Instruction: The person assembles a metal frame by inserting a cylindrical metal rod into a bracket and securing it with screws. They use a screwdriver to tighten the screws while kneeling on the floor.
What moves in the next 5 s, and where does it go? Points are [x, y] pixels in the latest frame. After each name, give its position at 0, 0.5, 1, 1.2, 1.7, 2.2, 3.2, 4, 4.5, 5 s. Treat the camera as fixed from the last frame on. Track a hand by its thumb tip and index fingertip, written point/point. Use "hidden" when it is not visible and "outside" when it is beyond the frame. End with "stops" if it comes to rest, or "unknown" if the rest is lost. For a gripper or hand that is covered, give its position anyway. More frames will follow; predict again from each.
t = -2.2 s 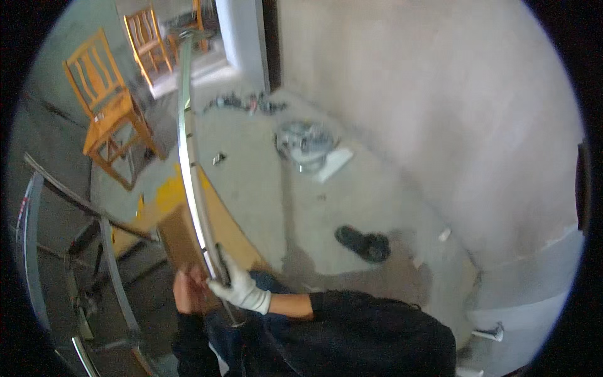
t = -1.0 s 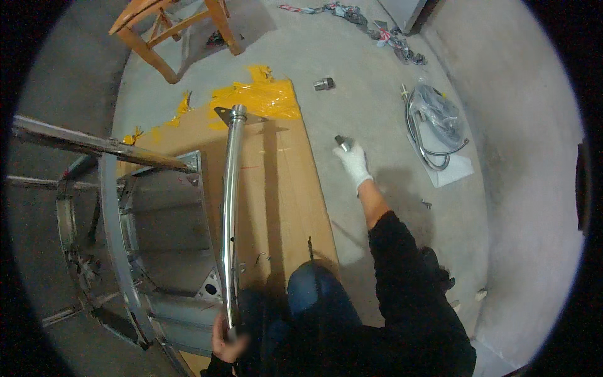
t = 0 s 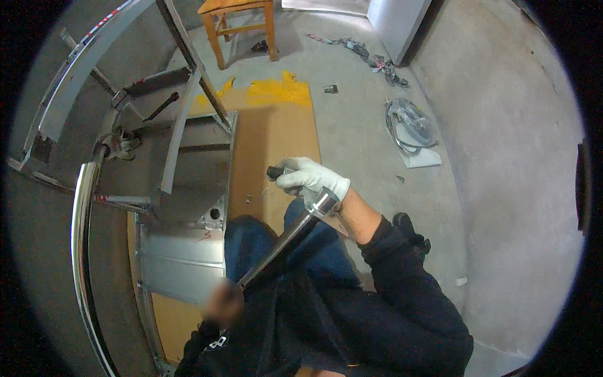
long shiny steel tube: [280, 247] [287, 256] [263, 249] [250, 232] [227, 243] [247, 253] [252, 265] [228, 244] [266, 184] [179, 131]
triangular metal bracket: [323, 212] [339, 226] [308, 198] [274, 184] [232, 184] [250, 200] [260, 218] [279, 170] [293, 187] [293, 187]
metal adjustable foot with black threaded end: [279, 173] [287, 184] [317, 128] [319, 146] [269, 204] [272, 211] [272, 211] [272, 211] [282, 206] [295, 198]
left hand: [241, 300]/[234, 285] [270, 289]/[262, 271] [250, 274]/[240, 261] [244, 268]/[231, 260] [233, 271]/[219, 267] [248, 276]/[235, 264] [253, 287]/[240, 279] [225, 270]/[211, 262] [260, 206]/[244, 185] unknown
right hand: [279, 178]/[278, 180] [298, 200]/[275, 186] [315, 134]/[305, 135] [312, 153]/[314, 150] [276, 206]/[276, 192] [266, 216]/[252, 172] [283, 231]/[271, 196] [283, 189]/[288, 169] [274, 201]/[274, 198] [303, 186]/[292, 183]

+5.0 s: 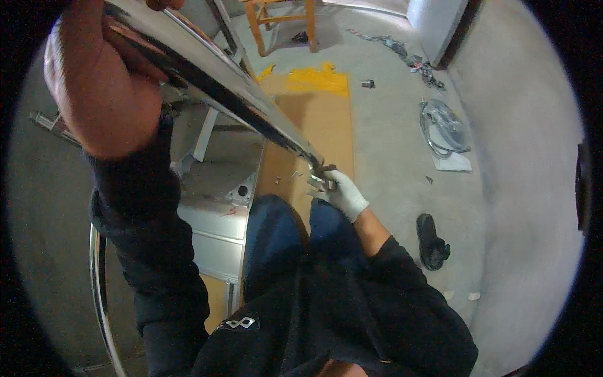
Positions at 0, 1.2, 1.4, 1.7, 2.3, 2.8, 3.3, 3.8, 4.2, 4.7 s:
long shiny steel tube: [217, 85] [300, 190] [279, 202] [258, 216] [236, 227] [232, 232] [232, 236] [240, 235] stops
metal adjustable foot with black threaded end: [320, 181] [412, 168] [383, 165] [343, 191] [336, 200] [326, 211] [315, 222] [324, 221] [324, 217] [320, 217]
right hand: [330, 171]/[319, 167] [420, 154]/[415, 153] [374, 168]/[369, 158] [330, 200]/[327, 180] [327, 216]/[320, 182] [325, 233]/[322, 201] [318, 236]/[314, 212] [323, 229]/[323, 207] [318, 236]/[326, 213] [322, 231]/[331, 213]

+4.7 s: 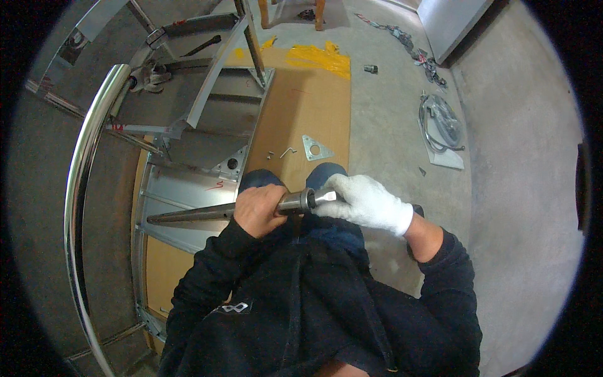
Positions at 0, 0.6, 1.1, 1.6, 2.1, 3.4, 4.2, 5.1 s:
long shiny steel tube: [229, 211] [225, 208] [224, 205] [224, 205] [225, 204] [222, 199] [224, 198] [322, 132]
metal adjustable foot with black threaded end: [325, 198] [321, 190] [324, 189] [323, 188] [326, 188] [328, 176] [328, 173] [358, 109]
left hand: [282, 217]/[283, 197] [280, 207]/[279, 193] [281, 205]/[279, 193] [284, 204]/[282, 193] [286, 209]/[284, 189] [287, 201]/[284, 184] [290, 198]/[286, 179] [316, 146]/[307, 129]
right hand: [324, 212]/[334, 193] [329, 205]/[327, 177] [332, 200]/[328, 174] [328, 193]/[330, 174] [333, 199]/[330, 172] [327, 184]/[328, 167] [325, 189]/[324, 160] [355, 88]/[349, 95]

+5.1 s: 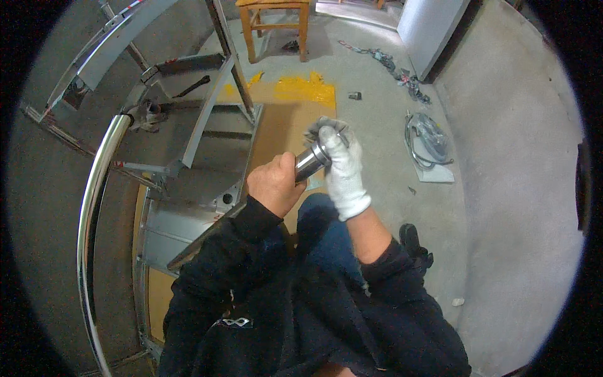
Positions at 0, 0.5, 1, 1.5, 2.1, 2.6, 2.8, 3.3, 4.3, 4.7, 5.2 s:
long shiny steel tube: [303, 167] [324, 161] [323, 157] [332, 158] [328, 148] [327, 147] [339, 155] [323, 226] [310, 207] stops
metal adjustable foot with black threaded end: [332, 144] [352, 138] [367, 130] [383, 135] [374, 122] [375, 120] [396, 133] [365, 195] [335, 172] [327, 167] [324, 167]
left hand: [299, 180]/[289, 166] [319, 173]/[313, 161] [322, 174]/[313, 158] [326, 175]/[321, 159] [320, 166]/[314, 154] [322, 166]/[313, 154] [346, 177]/[335, 158] [330, 248]/[329, 230] [315, 222]/[305, 209] [312, 220]/[303, 209] [311, 217]/[303, 206]
right hand: [327, 125]/[323, 132] [345, 125]/[343, 130] [359, 117]/[360, 118] [366, 122]/[366, 122] [358, 106]/[358, 109] [357, 104]/[358, 108] [375, 115]/[375, 116] [344, 197]/[340, 197] [321, 174]/[320, 176] [319, 170]/[320, 172] [318, 167]/[320, 170]

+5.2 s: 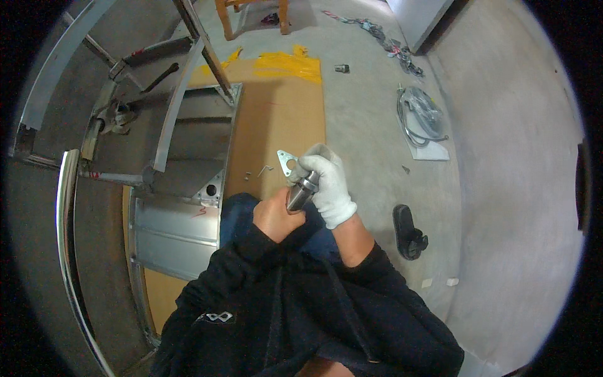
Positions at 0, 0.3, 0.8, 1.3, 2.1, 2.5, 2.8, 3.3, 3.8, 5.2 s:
long shiny steel tube: [298, 197] [297, 193] [302, 197] [251, 256] [234, 230] [227, 230] [223, 237] [231, 200] [233, 195] [241, 207]
triangular metal bracket: [287, 163] [287, 163] [287, 163] [287, 163] [287, 163] [290, 164] [291, 168] [294, 169] [305, 164] [282, 183]
metal adjustable foot with black threaded end: [313, 177] [317, 177] [310, 182] [342, 145] [305, 131] [297, 92] stops
left hand: [301, 211]/[292, 198] [301, 209]/[290, 195] [305, 213]/[295, 198] [313, 232]/[307, 218] [286, 217]/[281, 205] [279, 223]/[278, 202] [267, 226]/[263, 210] [240, 209]/[234, 191] [236, 203]/[236, 190] [246, 220]/[241, 197]
right hand: [307, 159]/[309, 162] [309, 154]/[311, 159] [312, 155]/[313, 158] [347, 107]/[349, 114] [317, 141]/[323, 141] [297, 167]/[301, 160] [299, 165]/[302, 160] [301, 166]/[301, 161] [310, 166]/[311, 158] [298, 165]/[290, 169]

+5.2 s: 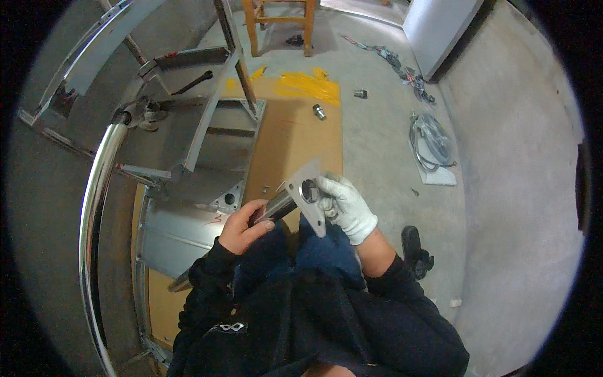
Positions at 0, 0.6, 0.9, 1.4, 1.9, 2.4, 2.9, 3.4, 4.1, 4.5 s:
long shiny steel tube: [265, 215] [262, 235] [253, 241] [256, 231] [254, 179] [248, 66] [285, 63] [308, 50] [306, 42] [310, 40]
triangular metal bracket: [309, 193] [301, 220] [294, 227] [273, 222] [258, 92] outside outside outside outside outside
left hand: [269, 227]/[265, 206] [267, 255]/[263, 226] [261, 260]/[255, 230] [272, 248]/[264, 216] [271, 203]/[262, 127] [305, 99]/[283, 84] [304, 115]/[296, 99] [304, 125]/[299, 100] outside outside
right hand: [324, 179]/[315, 182] [305, 191]/[303, 198] [296, 201]/[289, 208] [296, 229]/[286, 186] [333, 62]/[310, 10] unknown

